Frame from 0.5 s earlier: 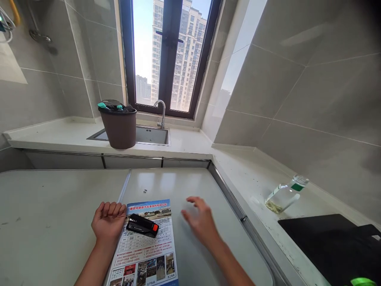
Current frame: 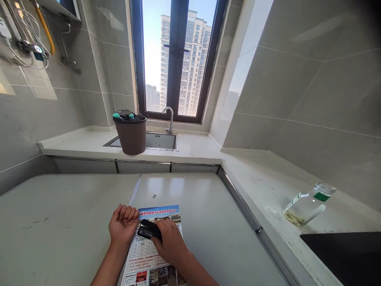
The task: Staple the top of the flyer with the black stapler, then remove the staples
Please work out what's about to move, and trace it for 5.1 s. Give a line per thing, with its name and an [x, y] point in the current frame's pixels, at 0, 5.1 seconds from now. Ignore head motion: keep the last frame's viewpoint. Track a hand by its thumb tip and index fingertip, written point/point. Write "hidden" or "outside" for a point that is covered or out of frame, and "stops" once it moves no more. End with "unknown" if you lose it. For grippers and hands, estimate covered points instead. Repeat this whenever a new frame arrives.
left hand: [123, 205]/[120, 219] [160, 216]/[164, 211]

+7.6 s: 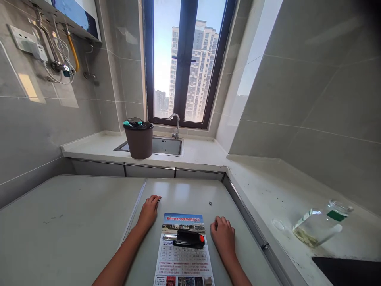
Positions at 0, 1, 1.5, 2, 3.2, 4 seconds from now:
black stapler with orange button: [189, 238] [190, 240] [190, 240] [190, 239] [187, 248] [218, 222]
blue and white printed flyer: [184, 257] [184, 257] [184, 257] [184, 257] [184, 257] [175, 239]
left hand: [155, 205]/[161, 200] [168, 234]/[171, 232] [169, 238]/[173, 237] [167, 240]/[171, 240] [174, 239]/[172, 240] [160, 220]/[165, 218]
right hand: [216, 223]/[215, 226] [217, 223]/[216, 228] [217, 223]/[216, 228] [217, 224]/[217, 229] [185, 251]/[182, 239] [215, 222]/[215, 215]

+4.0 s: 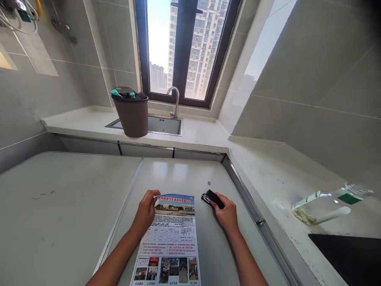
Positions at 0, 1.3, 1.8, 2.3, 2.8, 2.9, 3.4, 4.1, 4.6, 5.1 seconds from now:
black stapler with orange button: [214, 199] [202, 210] [199, 212] [199, 212] [196, 213] [196, 213] [196, 214] [196, 213] [196, 198] [184, 207]
blue and white printed flyer: [170, 238] [166, 227] [165, 229] [166, 230] [167, 231] [167, 231] [167, 232] [168, 233] [170, 237] [180, 232]
left hand: [156, 198]/[161, 197] [149, 195]/[151, 193] [148, 196]/[151, 193] [149, 196]/[153, 194] [150, 197]/[155, 194] [150, 197]/[155, 194] [150, 197]/[155, 194] [149, 198]/[156, 195] [154, 195]/[155, 192] [147, 191]/[147, 190]
right hand: [212, 201]/[212, 194] [202, 210]/[196, 202] [199, 212]/[192, 204] [200, 212]/[193, 204] [198, 213]/[190, 205] [197, 214]/[189, 206] [197, 214]/[188, 207] [203, 217]/[191, 206] [199, 205]/[196, 192] [187, 216]/[182, 202]

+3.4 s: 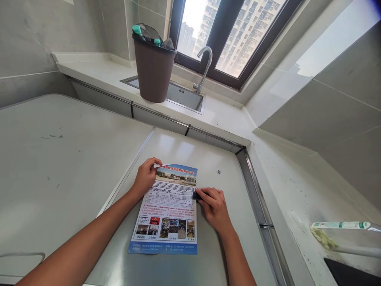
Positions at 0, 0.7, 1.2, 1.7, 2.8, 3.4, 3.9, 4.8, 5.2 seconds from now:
black stapler with orange button: [198, 196] [199, 197] [205, 184] [189, 188] [156, 181] stops
blue and white printed flyer: [168, 207] [169, 207] [170, 210] [180, 210] [213, 211] [210, 209] [172, 200] [187, 210] [187, 210]
small strip of staples: [218, 172] [218, 172] [218, 172] [218, 172] [218, 172] [219, 171] [198, 164] [163, 153] [163, 153]
left hand: [156, 168]/[162, 167] [155, 168]/[162, 167] [161, 167]/[162, 165] [154, 161]/[154, 160] [152, 159]/[153, 163] [151, 159]/[152, 165] [126, 159]/[121, 167] stops
right hand: [202, 198]/[194, 189] [207, 202]/[197, 189] [207, 191]/[208, 177] [190, 196]/[188, 181] [237, 185]/[234, 192] [220, 177]/[218, 174] [181, 170]/[178, 161] [216, 181]/[216, 188] [217, 182]/[217, 189]

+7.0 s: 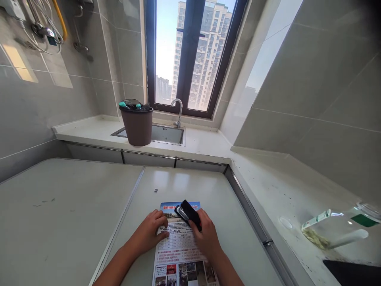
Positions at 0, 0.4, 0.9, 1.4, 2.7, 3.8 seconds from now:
black stapler with orange button: [190, 215] [181, 219] [182, 223] [181, 223] [182, 220] [185, 223]
left hand: [167, 234]/[166, 231] [168, 233]/[173, 217] [166, 232]/[169, 224] [167, 232]/[167, 226] [163, 207]/[169, 206] [162, 208]/[163, 204]
right hand: [192, 220]/[193, 220] [190, 226]/[186, 219] [198, 215]/[196, 219] [200, 216]/[201, 227] [191, 226]/[181, 220] [186, 229]/[186, 217]

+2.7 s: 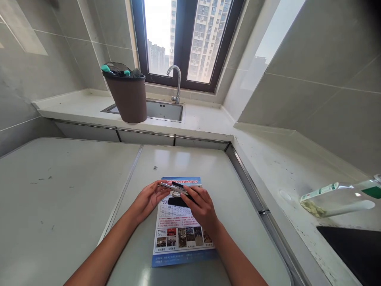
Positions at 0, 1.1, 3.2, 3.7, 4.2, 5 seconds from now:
right hand: [190, 199]/[180, 194] [185, 201]/[185, 191] [208, 182]/[209, 175] [211, 180]/[213, 171] [213, 187]/[211, 182] [205, 188]/[201, 189]

